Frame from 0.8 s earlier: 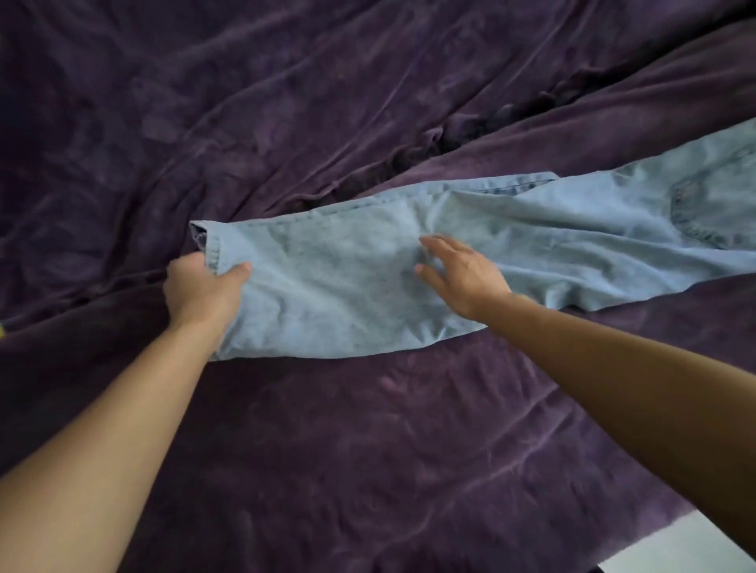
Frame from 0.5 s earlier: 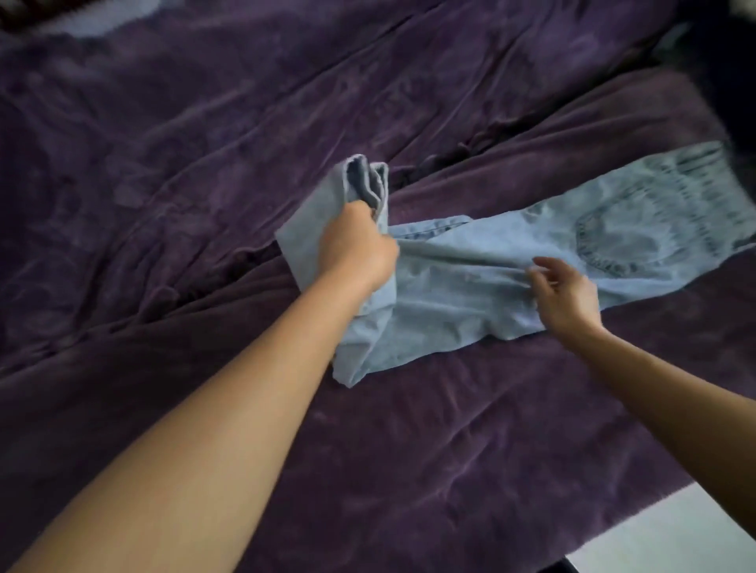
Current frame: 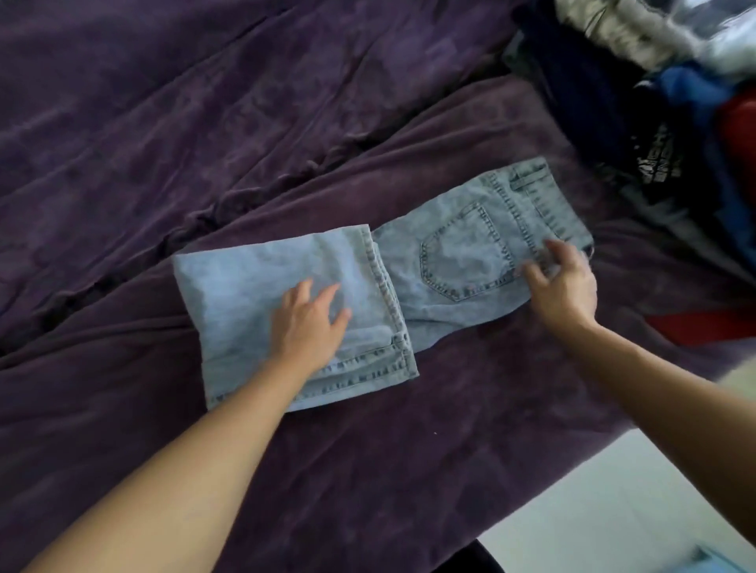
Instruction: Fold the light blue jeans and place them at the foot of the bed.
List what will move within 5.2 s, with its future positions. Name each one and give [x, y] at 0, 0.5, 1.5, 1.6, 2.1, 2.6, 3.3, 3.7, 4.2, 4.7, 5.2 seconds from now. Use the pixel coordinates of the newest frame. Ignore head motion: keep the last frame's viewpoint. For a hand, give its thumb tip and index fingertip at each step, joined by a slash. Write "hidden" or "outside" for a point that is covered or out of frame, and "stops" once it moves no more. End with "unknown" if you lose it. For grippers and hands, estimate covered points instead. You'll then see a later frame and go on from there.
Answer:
light blue jeans: [378, 295] [378, 293] [294, 330] [304, 330] [318, 355] [501, 387] outside outside outside outside outside
left hand: [347, 304]/[333, 277] [269, 318]/[254, 304] [255, 293]/[226, 248] [258, 302]/[218, 245] [269, 324]/[250, 305] [375, 307]/[405, 281] outside outside outside [654, 25]/[618, 22] [219, 488]/[199, 421]
right hand: [525, 262]/[546, 243] [514, 192]/[527, 185] [303, 266]/[309, 212] [307, 283]/[314, 226] [369, 323]/[380, 293] [594, 385]/[622, 352] outside outside outside outside [495, 300]/[492, 245]

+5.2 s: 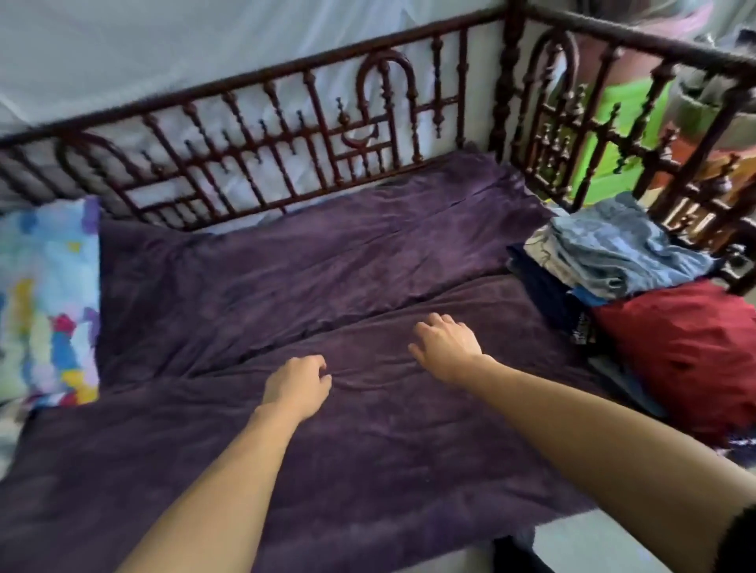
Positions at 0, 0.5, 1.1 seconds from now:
left hand: [328, 369]/[325, 360] [78, 468]/[79, 461] outside
right hand: [409, 342]/[418, 331] [192, 398]/[205, 380] [44, 448]/[62, 429]

